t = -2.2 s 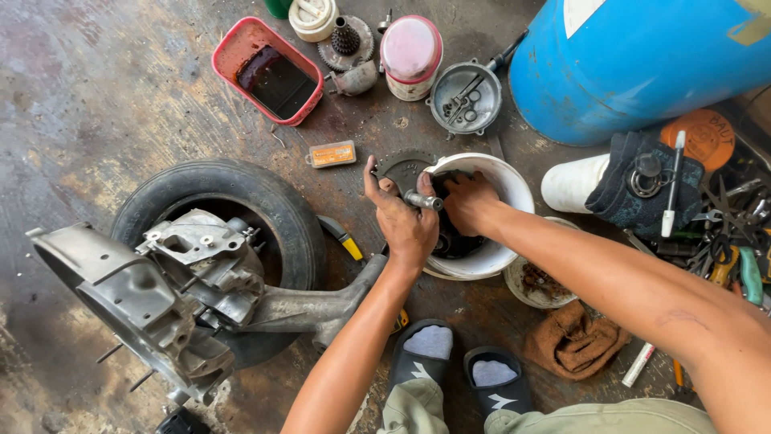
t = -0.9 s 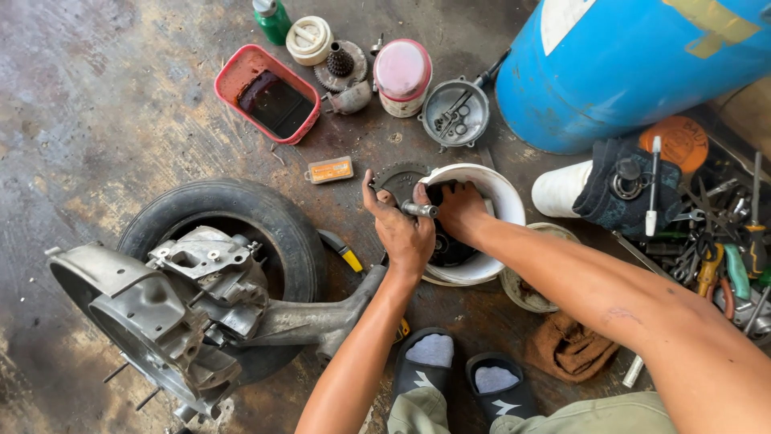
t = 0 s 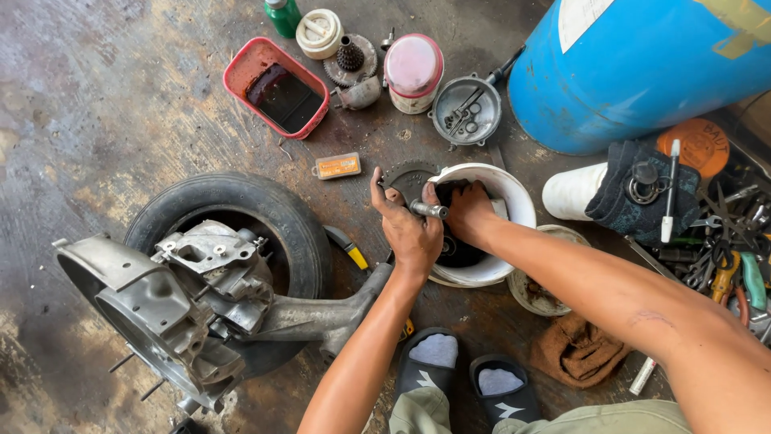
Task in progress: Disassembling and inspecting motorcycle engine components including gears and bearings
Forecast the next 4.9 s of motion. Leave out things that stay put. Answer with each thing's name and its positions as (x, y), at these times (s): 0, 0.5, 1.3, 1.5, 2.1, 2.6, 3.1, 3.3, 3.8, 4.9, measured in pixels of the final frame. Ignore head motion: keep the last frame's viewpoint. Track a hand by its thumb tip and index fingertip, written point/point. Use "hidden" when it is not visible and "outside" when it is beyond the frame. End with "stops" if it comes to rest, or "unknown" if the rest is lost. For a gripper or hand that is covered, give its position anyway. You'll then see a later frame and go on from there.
toothed sector gear with shaft: (414, 198) (396, 206) (453, 252) (443, 257) (448, 249) (445, 250) (443, 249) (442, 249) (442, 254) (448, 256)
steel ball bearing: hidden hidden (515, 264) (509, 264) (501, 255) (498, 258) stops
left hand: (430, 189)/(372, 171) (410, 193)/(343, 178) (533, 298)/(509, 239) (525, 296)/(495, 244) (475, 256)/(491, 266) (471, 253)/(491, 269) (469, 255)/(490, 263) (468, 255)/(491, 261) (468, 254)/(493, 257) (495, 269)/(498, 264)
right hand: (453, 212)/(462, 210) (463, 229)/(473, 213) (534, 270)/(518, 263) (527, 277)/(518, 275) (517, 280)/(517, 232) (519, 284)/(507, 234) (522, 284)/(507, 236) (522, 284)/(506, 236) (522, 286)/(506, 238) (513, 286)/(491, 234)

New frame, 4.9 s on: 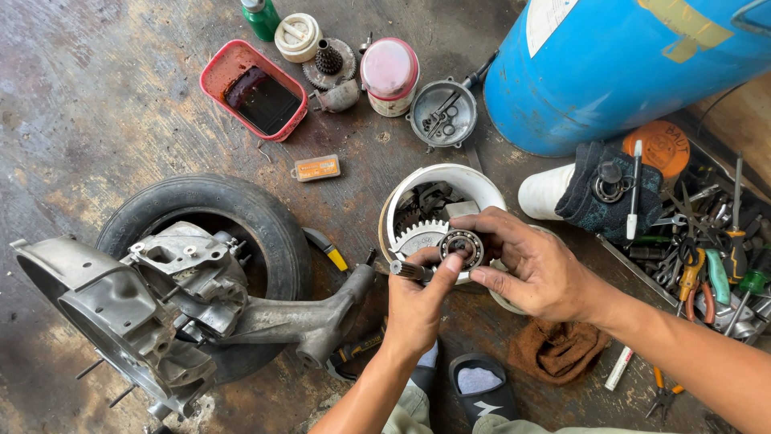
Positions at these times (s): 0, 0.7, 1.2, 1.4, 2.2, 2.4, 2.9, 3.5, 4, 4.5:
steel ball bearing: (461, 250) (460, 250) (455, 257) (453, 259) (450, 265) (449, 265) (451, 263) (456, 271) (458, 270) (449, 258)
left hand: (460, 257)/(464, 254) (466, 267)/(463, 259) (463, 258)/(460, 254) (463, 258)/(459, 250) (465, 264)/(455, 253) (463, 264)/(452, 255) (464, 263)/(453, 254) (465, 271)/(454, 259) (468, 271)/(455, 261) (460, 259)/(449, 253)
right hand: (476, 273)/(455, 222) (476, 272)/(455, 225) (465, 277)/(449, 228) (459, 276)/(449, 233) (456, 284)/(448, 232) (455, 284)/(448, 234) (456, 283)/(451, 234) (458, 284)/(452, 243) (467, 282)/(445, 247) (462, 296)/(464, 250)

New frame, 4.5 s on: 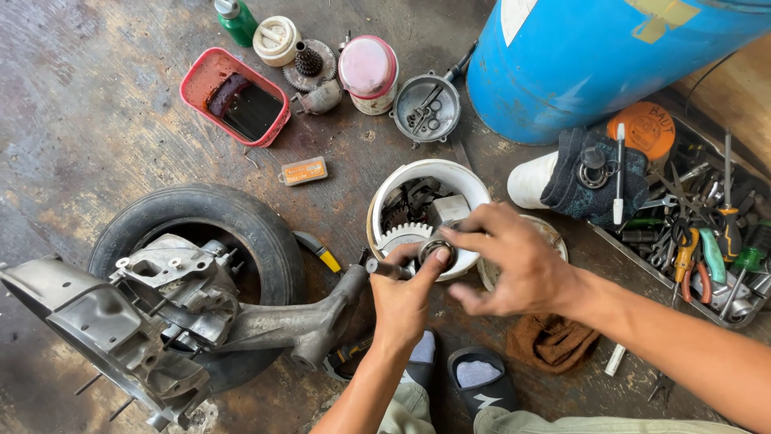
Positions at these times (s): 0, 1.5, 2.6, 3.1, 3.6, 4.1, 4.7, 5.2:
toothed sector gear with shaft: (399, 246) (398, 244) (571, 350) (586, 342) (575, 337) stops
steel ball bearing: (437, 254) (439, 254) (682, 332) (664, 319) (612, 279) (603, 258) (607, 265) (630, 293)
left hand: (449, 255)/(438, 250) (451, 257)/(440, 249) (556, 351)/(566, 333) (575, 337)/(574, 321) (626, 290)/(613, 274) (614, 262)/(605, 250) (611, 270)/(608, 261) (592, 305)/(598, 276)
right hand: (452, 292)/(451, 246) (454, 284)/(437, 229) (662, 346)/(678, 309) (651, 337)/(667, 299) (599, 297)/(619, 262) (607, 295)/(661, 232) (611, 288)/(593, 257) (606, 319)/(642, 263)

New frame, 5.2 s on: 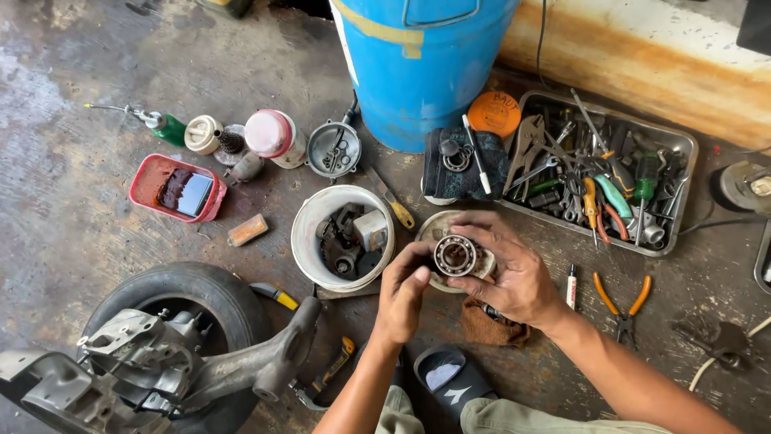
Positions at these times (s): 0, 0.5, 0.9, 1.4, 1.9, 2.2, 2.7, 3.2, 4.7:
toothed sector gear with shaft: (496, 315) (496, 315) (496, 315) (496, 315) (496, 315) (496, 315) (496, 315) (507, 310) (534, 256)
steel ball bearing: (455, 256) (449, 259) (450, 272) (448, 271) (437, 261) (437, 260) (437, 262) (462, 272) (474, 279)
brown cloth rag: (494, 324) (494, 324) (494, 324) (494, 324) (494, 324) (494, 324) (494, 324) (494, 324) (535, 307)
left hand: (429, 275)/(444, 250) (445, 270)/(451, 266) (446, 268)/(449, 270) (456, 270)/(452, 266) (447, 261)/(441, 258) (447, 260)/(441, 258) (450, 262)/(444, 262) (473, 271)/(465, 275) (458, 265)/(473, 270)
right hand: (448, 283)/(452, 228) (448, 287)/(447, 241) (449, 299)/(442, 253) (447, 294)/(442, 252) (480, 288)/(474, 228) (484, 281)/(463, 229) (535, 246)/(511, 227) (523, 325)/(531, 311) (546, 301)/(539, 293)

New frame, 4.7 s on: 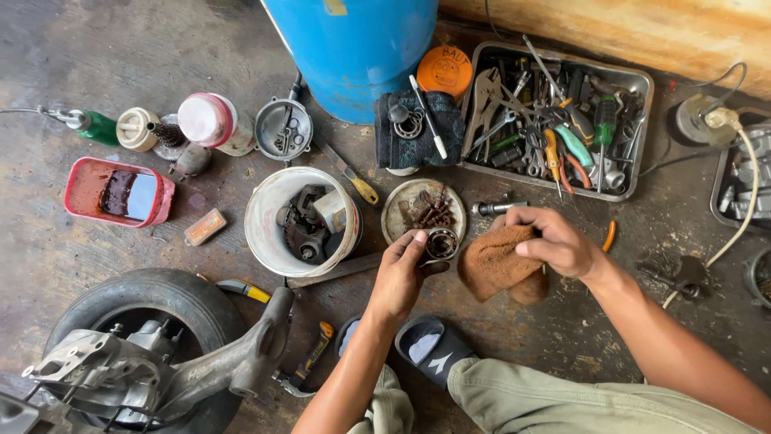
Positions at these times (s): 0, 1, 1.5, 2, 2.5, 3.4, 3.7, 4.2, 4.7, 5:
steel ball bearing: (441, 244) (423, 241) (425, 249) (423, 242) (419, 247) (385, 245) (397, 252) (425, 253) (425, 250) (416, 248)
brown cloth rag: (504, 263) (463, 241) (470, 252) (452, 251) (447, 263) (423, 290) (431, 283) (440, 272) stops
left hand: (422, 232)/(439, 235) (394, 236)/(413, 248) (394, 243)/(417, 253) (400, 244)/(418, 245) (433, 249)/(423, 240) (401, 241)/(388, 243) (409, 246)/(398, 244) (400, 260)/(413, 247) (424, 256)/(421, 249) (426, 252)/(418, 243)
right hand: (513, 255)/(507, 248) (479, 203)/(453, 201) (490, 226)/(476, 181) (455, 256)/(456, 229) (451, 237)/(441, 211) (436, 266)/(415, 250) (429, 265)/(417, 222) (414, 287)/(414, 228) (414, 277)/(412, 227) (415, 274)/(409, 228)

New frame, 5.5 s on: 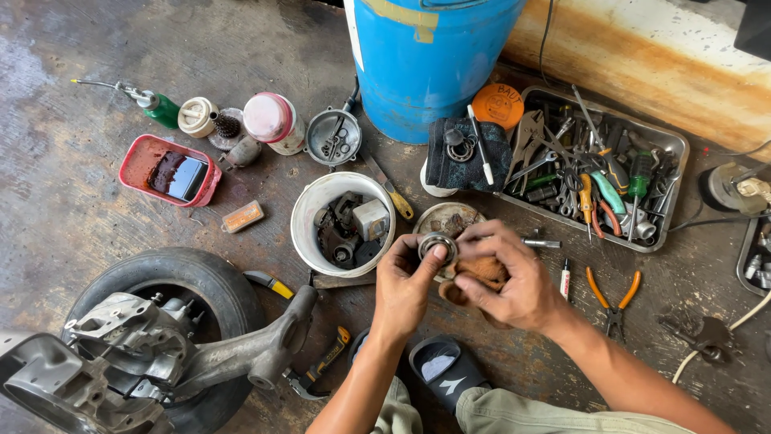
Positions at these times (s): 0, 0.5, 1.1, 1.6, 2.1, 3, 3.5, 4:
steel ball bearing: (437, 250) (443, 252) (451, 250) (470, 267) (472, 271) (518, 220) (475, 256) (470, 256)
brown cloth rag: (478, 275) (481, 272) (486, 287) (501, 292) (497, 296) (463, 257) (448, 252) (440, 251)
left hand: (446, 249)/(437, 246) (449, 252)/(439, 250) (461, 265)/(448, 245) (474, 283)/(476, 238) (481, 287)/(472, 242) (443, 276)/(452, 217) (478, 277)/(464, 233) (476, 272)/(456, 233)
right hand: (461, 283)/(461, 249) (465, 283)/(460, 235) (468, 265)/(460, 246) (474, 277)/(467, 260) (473, 278)/(469, 267) (517, 226)/(510, 216) (474, 255)/(472, 250) (469, 255)/(469, 253)

